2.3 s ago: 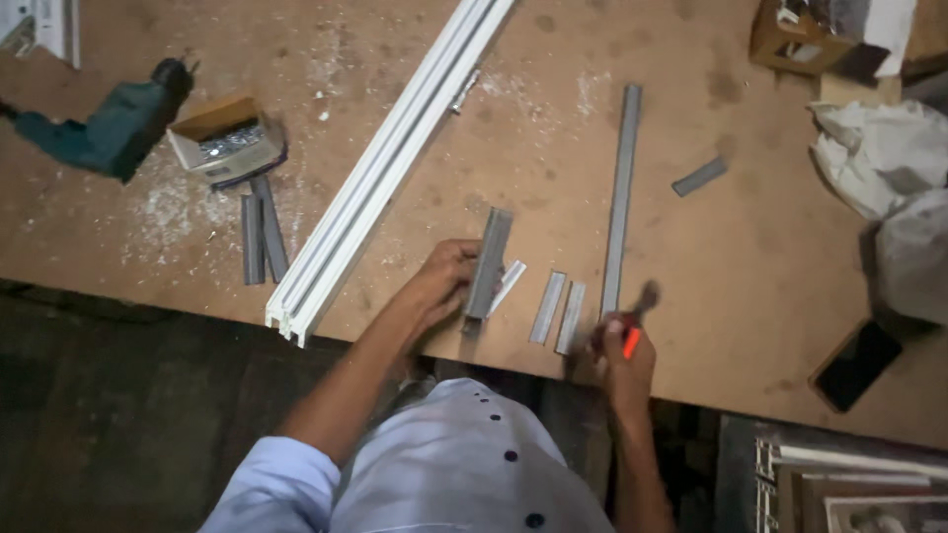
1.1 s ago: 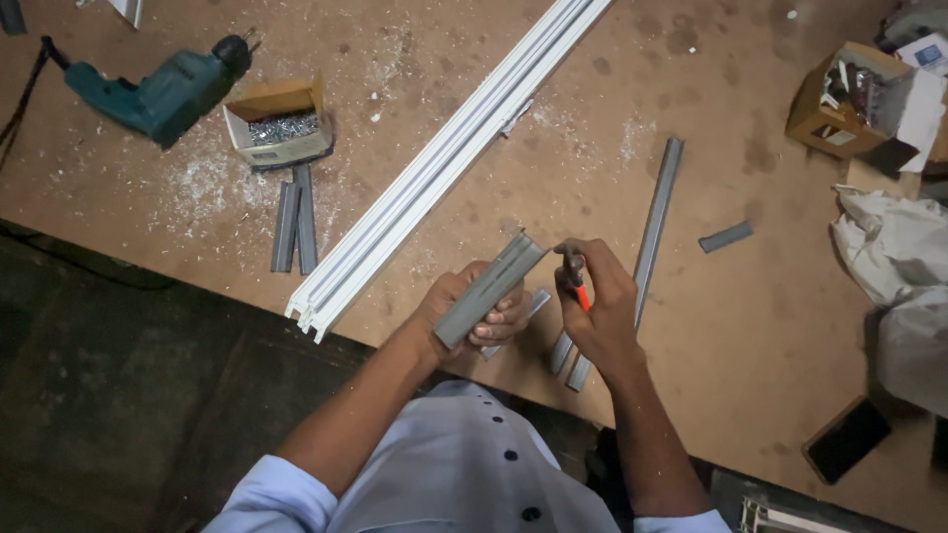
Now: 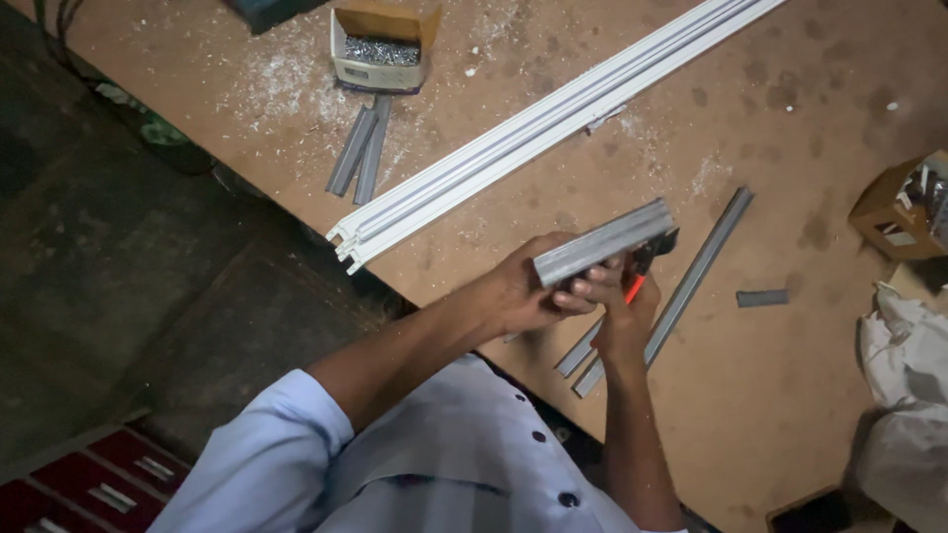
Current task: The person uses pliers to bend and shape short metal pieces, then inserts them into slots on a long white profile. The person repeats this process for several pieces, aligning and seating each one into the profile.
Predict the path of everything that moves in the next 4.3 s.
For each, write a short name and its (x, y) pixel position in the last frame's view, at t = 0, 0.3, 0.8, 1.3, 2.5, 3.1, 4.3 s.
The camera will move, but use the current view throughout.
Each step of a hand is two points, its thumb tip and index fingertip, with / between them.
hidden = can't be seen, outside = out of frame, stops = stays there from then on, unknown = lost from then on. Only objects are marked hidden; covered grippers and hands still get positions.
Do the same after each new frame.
orange-handled pliers: (646, 264) (657, 279) (582, 337) (578, 329) (591, 346) (603, 353) (604, 356)
short grey metal channel: (603, 243) (591, 226) (567, 195) (586, 201) (609, 250) (613, 245) (619, 256)
left hand: (585, 244)/(612, 261) (570, 234)/(595, 241) (559, 188)/(569, 209) (571, 202)/(571, 216) (607, 235)/(591, 249) (611, 230)/(586, 234) (613, 242)/(586, 242)
right hand: (597, 278)/(604, 255) (625, 277)/(606, 274) (567, 359)/(545, 368) (554, 340)/(545, 351) (571, 363)/(571, 367) (584, 372)/(586, 375) (583, 372)/(587, 374)

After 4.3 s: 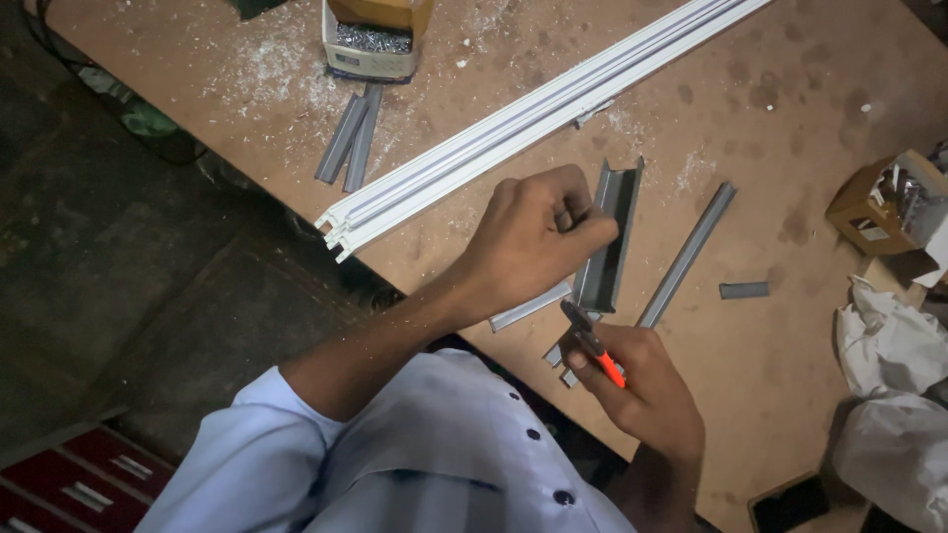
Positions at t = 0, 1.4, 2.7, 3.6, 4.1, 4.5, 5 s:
orange-handled pliers: (592, 341) (610, 370) (687, 386) (647, 292) (641, 279) (683, 285) (545, 330)
short grey metal channel: (609, 237) hidden (288, 143) stops
short grey metal channel: (530, 306) (530, 306) (521, 283) (612, 278) (607, 261) (539, 233) (475, 166)
left hand: (603, 226)/(576, 226) (319, 91)/(303, 106) (524, 281)/(533, 284) (588, 287)/(590, 267) (578, 281)/(583, 255) (546, 217)/(549, 220) (452, 113)/(471, 141)
right hand: (572, 357)/(576, 359) (587, 375)/(592, 387) (659, 379)/(630, 382) (637, 322)/(672, 273) (639, 305)/(656, 271) (625, 298)/(618, 290) (521, 349)/(510, 354)

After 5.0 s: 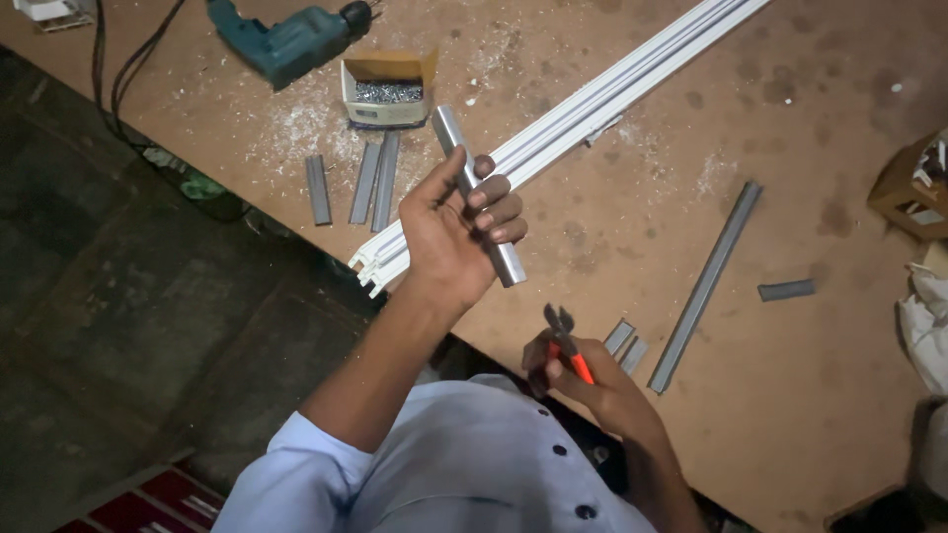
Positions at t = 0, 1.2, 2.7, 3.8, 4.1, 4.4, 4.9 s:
orange-handled pliers: (567, 343) (540, 336) (753, 485) (746, 487) (756, 485) (777, 464) (780, 457)
short grey metal channel: (478, 195) (497, 223) (333, 149) stops
short grey metal channel: (633, 355) (633, 355) (633, 355) (635, 376) (641, 361) (648, 345) (641, 349)
left hand: (455, 151)/(474, 173) (493, 176)/(502, 201) (606, 381)/(597, 342) (611, 391)/(600, 340) (620, 390)/(615, 337) (620, 386)/(622, 337) (632, 375)/(606, 330)
right hand: (545, 363)/(536, 370) (553, 350)/(554, 346) (712, 460)/(709, 464) (712, 471)/(709, 472) (715, 458)/(711, 481) (720, 408)/(720, 423) (729, 419)/(726, 423)

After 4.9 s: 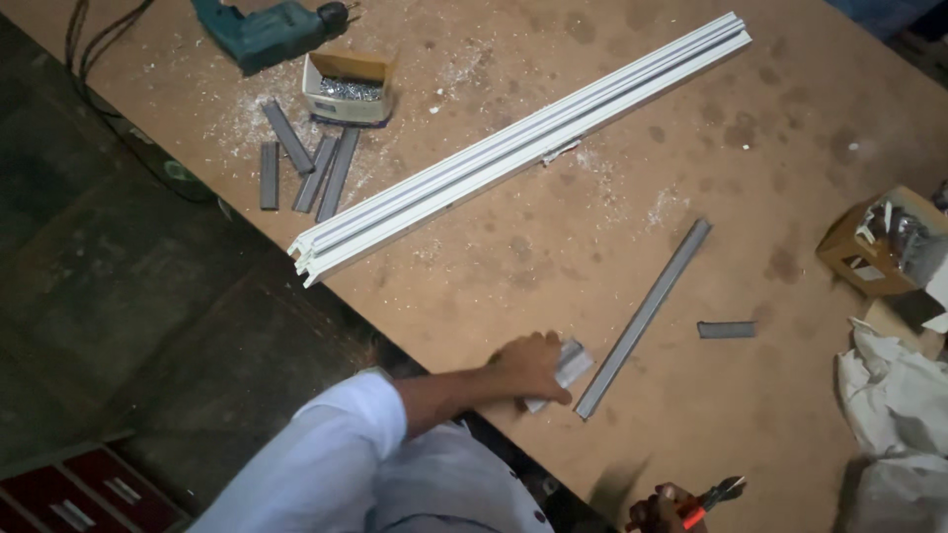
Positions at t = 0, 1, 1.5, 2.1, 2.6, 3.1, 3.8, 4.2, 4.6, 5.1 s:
orange-handled pliers: (705, 503) (717, 498) (663, 472) outside (749, 454) (719, 446) (717, 414) (689, 403) stops
long white profile: (526, 144) (526, 144) (528, 138) (521, 158) (559, 153) (613, 172) (563, 155) (526, 169) stops
short grey metal channel: (560, 360) (323, 146) (317, 168) stops
short grey metal channel: (569, 373) (336, 148) (323, 166) stops
left hand: (562, 400)/(545, 352) (351, 168)/(309, 144) (342, 230)/(325, 205) (397, 264)/(390, 213) (438, 271)/(427, 221) (523, 284)/(506, 236) (451, 265)/(442, 227) (419, 276)/(411, 226) (372, 256)/(340, 232) (320, 202)/(282, 186)
right hand: (660, 458)/(658, 462) (674, 484)/(671, 484) (626, 459)/(623, 461) (650, 516)/(656, 514) (714, 448)/(716, 451) (700, 450)/(707, 448) (700, 387)/(741, 398) (623, 317)/(683, 285) (451, 272)/(448, 212) (437, 274)/(437, 222)

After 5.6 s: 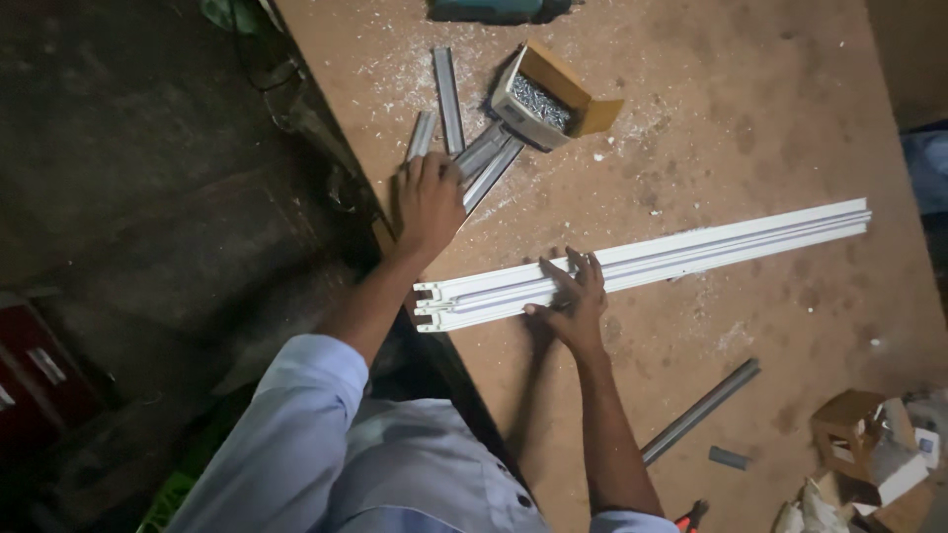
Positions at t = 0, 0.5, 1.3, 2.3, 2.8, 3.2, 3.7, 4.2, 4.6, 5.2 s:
short grey metal channel: (483, 155) (438, 204) (407, 217) (408, 297) (426, 297) (424, 295) (418, 301) (404, 299) (386, 306) (408, 311)
left hand: (465, 185)/(463, 167) (427, 200)/(415, 192) (378, 210)/(389, 211) (374, 295)/(376, 294) (387, 289)/(395, 290) (377, 285)/(394, 284) (369, 286)/(387, 286) (370, 288)/(369, 261) (380, 294)/(391, 280) (404, 316)/(407, 316)
right hand: (520, 309)/(542, 258) (518, 305)/(540, 253) (518, 306)/(539, 252) (495, 309)/(505, 263) (476, 310)/(475, 293) (484, 302)/(481, 299) (479, 309)/(477, 306) (458, 329)/(470, 311) (431, 347)/(434, 326) (505, 277)/(513, 261)

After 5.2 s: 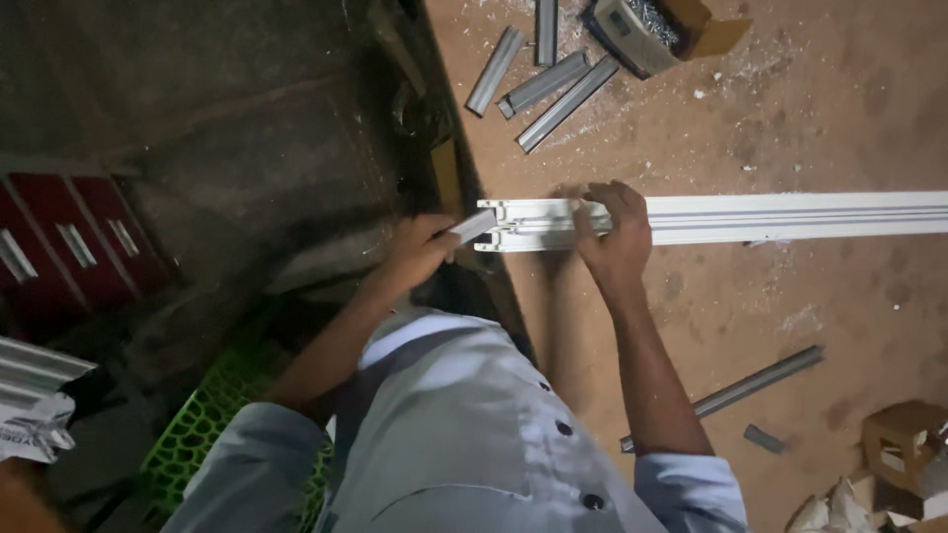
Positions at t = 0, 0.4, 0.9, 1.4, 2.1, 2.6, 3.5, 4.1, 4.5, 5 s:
long white profile: (723, 219) (719, 216) (717, 214) (712, 214) (704, 216) (705, 219) (694, 221) (693, 217) (691, 219) (700, 217)
short grey metal channel: (468, 228) (480, 230) (483, 222) (482, 223) (480, 222) (480, 225) (476, 230) (475, 230) (478, 225) (493, 228)
left hand: (463, 233)/(465, 235) (476, 227)/(465, 245) (474, 221)/(462, 238) (473, 223)/(461, 231) (475, 223)/(456, 223) (479, 231)/(451, 232) (476, 234)/(450, 236) (471, 234)/(447, 235) (478, 235)/(457, 236) (488, 233)/(468, 234)
right hand: (575, 208)/(586, 192) (563, 206)/(563, 198) (565, 191)/(569, 190) (564, 192)/(569, 190) (564, 194)/(567, 193) (563, 197)/(567, 195) (558, 203)/(563, 199) stops

